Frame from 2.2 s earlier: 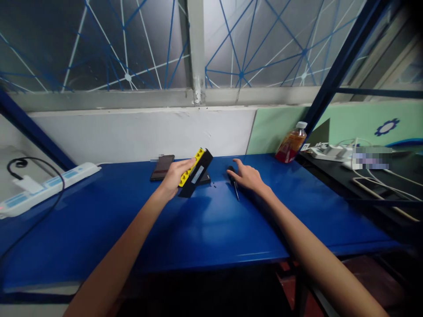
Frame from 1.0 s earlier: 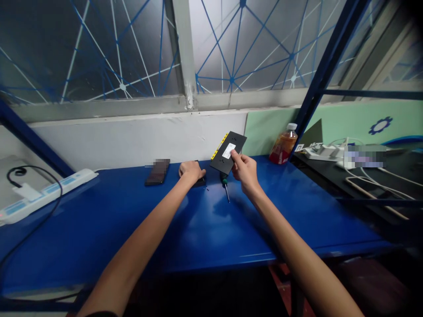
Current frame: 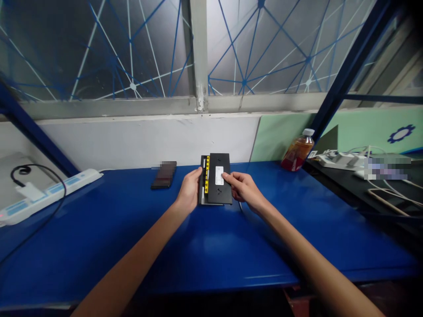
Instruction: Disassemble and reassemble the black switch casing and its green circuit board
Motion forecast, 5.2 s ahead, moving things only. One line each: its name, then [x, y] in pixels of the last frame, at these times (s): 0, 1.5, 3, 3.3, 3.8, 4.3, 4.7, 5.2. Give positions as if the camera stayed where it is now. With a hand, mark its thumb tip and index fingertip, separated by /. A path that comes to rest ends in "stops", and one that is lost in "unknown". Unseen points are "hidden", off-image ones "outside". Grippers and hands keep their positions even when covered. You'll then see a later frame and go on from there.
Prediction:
black switch base with yellow ports and white label: [218, 179] [217, 180] [207, 196] [206, 200] [207, 204] [209, 203] stops
black switch casing cover: [203, 180] [201, 182] [193, 202] [194, 207] [195, 206] stops
left hand: [205, 167]/[212, 168] [206, 181]/[204, 153] [198, 195]/[197, 172] [199, 200]/[198, 179] [201, 219]/[203, 181] [199, 235]/[201, 181] [199, 236]/[199, 180] [197, 232]/[199, 181]
right hand: [223, 174]/[234, 186] [222, 175]/[232, 187] [211, 190]/[221, 201] [209, 194]/[219, 204] [210, 197]/[222, 210] [212, 195]/[223, 209] [212, 197]/[224, 213] [213, 196]/[225, 213]

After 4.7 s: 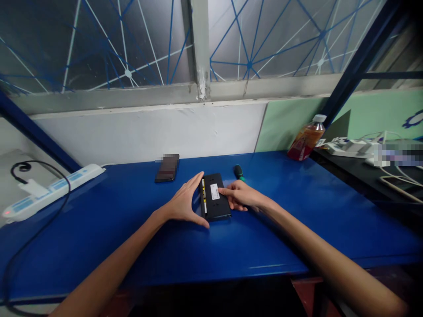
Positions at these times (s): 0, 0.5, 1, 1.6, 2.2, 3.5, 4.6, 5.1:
right hand: [217, 189]/[231, 204] [218, 188]/[232, 205] [219, 188]/[234, 203] [221, 184]/[234, 196] [221, 183]/[234, 195] [221, 183]/[233, 196] [219, 185]/[231, 198] [219, 186]/[231, 199]

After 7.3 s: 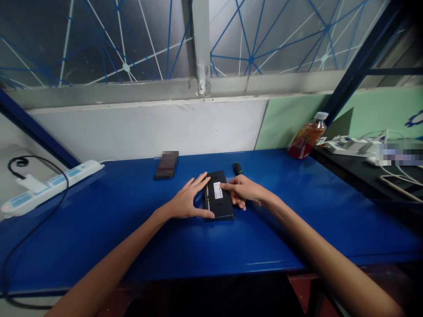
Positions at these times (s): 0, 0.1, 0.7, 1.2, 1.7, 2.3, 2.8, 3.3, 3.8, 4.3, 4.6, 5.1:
black switch base with yellow ports and white label: [219, 195] [219, 195] [217, 195] [217, 195] [216, 195] [208, 196] [208, 195] [198, 190] [194, 190] [196, 194] stops
black switch casing cover: [206, 196] [205, 196] [204, 197] [205, 197] [204, 197] [207, 217] [209, 217] [206, 194] [205, 199] [207, 205] stops
green and black screwdriver: [239, 171] [239, 171] [239, 171] [239, 171] [239, 171] [239, 171] [237, 173] [243, 157] [237, 159] [237, 160] [232, 161] [231, 162]
small black screw: hidden hidden hidden hidden hidden [224, 181] [224, 181] [224, 181] [225, 180] [216, 179] [208, 187] [208, 185]
right hand: [219, 184]/[230, 197] [218, 184]/[230, 196] [217, 185]/[230, 199] [217, 186]/[229, 199] [218, 187]/[231, 199] [225, 173]/[232, 184] [232, 174]/[240, 170] [240, 155]/[242, 153] [234, 161]/[236, 156] [237, 156]/[238, 156] [233, 158]/[234, 160] [232, 161]/[232, 161]

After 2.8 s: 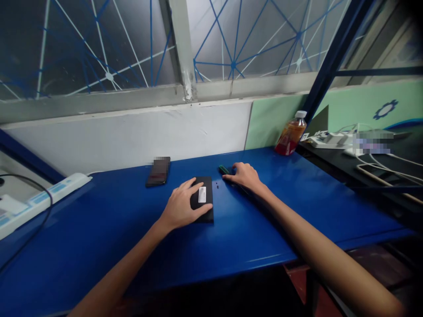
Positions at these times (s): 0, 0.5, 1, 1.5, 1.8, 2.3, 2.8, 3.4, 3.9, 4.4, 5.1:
black switch base with yellow ports and white label: [202, 199] [191, 195] [187, 196] [189, 199] [189, 200] [189, 200] [190, 200] [189, 199] [188, 192] stops
black switch casing cover: [204, 221] [199, 198] [198, 204] [201, 209] [200, 210] [201, 210] [201, 210] [199, 210] [203, 188] stops
green and black screwdriver: [228, 174] [232, 159] [226, 162] [224, 163] [218, 165] [214, 166] [218, 168] [230, 161] [232, 159] [231, 160] [231, 164]
small black screw: [216, 183] [216, 183] [217, 183] [208, 183] [201, 191] [201, 190] [203, 187] [207, 181] [204, 176] stops
left hand: [210, 206]/[203, 184] [193, 206]/[202, 182] [190, 205]/[203, 185] [204, 201]/[205, 187] [203, 194]/[204, 192] [201, 192]/[204, 194] [200, 193]/[205, 191] [209, 209]/[208, 184] [203, 199]/[200, 177] stops
right hand: [224, 176]/[232, 172] [229, 158]/[231, 155] [224, 163]/[225, 158] [225, 159]/[227, 158] [222, 161]/[224, 162] [220, 164]/[222, 164] [222, 165]/[226, 166] [232, 158]/[240, 146] [233, 156]/[243, 145] [239, 154]/[241, 147] [240, 155]/[241, 152]

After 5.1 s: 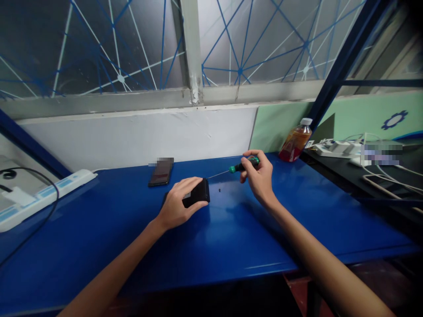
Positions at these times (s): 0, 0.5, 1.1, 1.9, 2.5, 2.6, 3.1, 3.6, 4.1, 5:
black switch base with yellow ports and white label: [190, 194] [191, 195] [189, 199] stops
black switch casing cover: [206, 191] [207, 192] [206, 196] [201, 208] [203, 207] [202, 207] [203, 207] [203, 207] [203, 207] [204, 203]
green and black screwdriver: [237, 167] [236, 166] [236, 172] [235, 183] stops
small black screw: [208, 179] [208, 180] [208, 183] [207, 189] stops
left hand: [205, 202]/[203, 180] [206, 203]/[205, 182] [206, 205]/[206, 190] stops
right hand: [244, 159]/[245, 156] [242, 160]/[245, 156] [239, 161]/[244, 171] [235, 183]/[239, 181] [236, 177]/[243, 182] [237, 175]/[243, 184] [235, 180]/[243, 184] [236, 183]/[241, 181] [235, 182]/[240, 181] [235, 188]/[239, 182]

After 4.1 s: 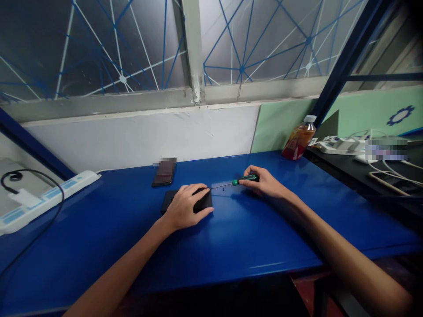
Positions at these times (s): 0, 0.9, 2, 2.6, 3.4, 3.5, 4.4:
green and black screwdriver: [239, 181] [239, 183] [248, 176] [250, 177] [241, 183] stops
small black screw: [223, 189] [223, 189] [223, 189] [224, 188] [211, 194] stops
left hand: [212, 208]/[213, 190] [212, 207]/[212, 189] [214, 206]/[214, 187] [214, 205]/[213, 187] [210, 196]/[211, 195] [210, 195]/[211, 195] [214, 197]/[214, 197]
right hand: [239, 180]/[244, 180] [239, 187]/[243, 181] [248, 172]/[252, 177] [250, 173]/[253, 178] [240, 177]/[242, 183] stops

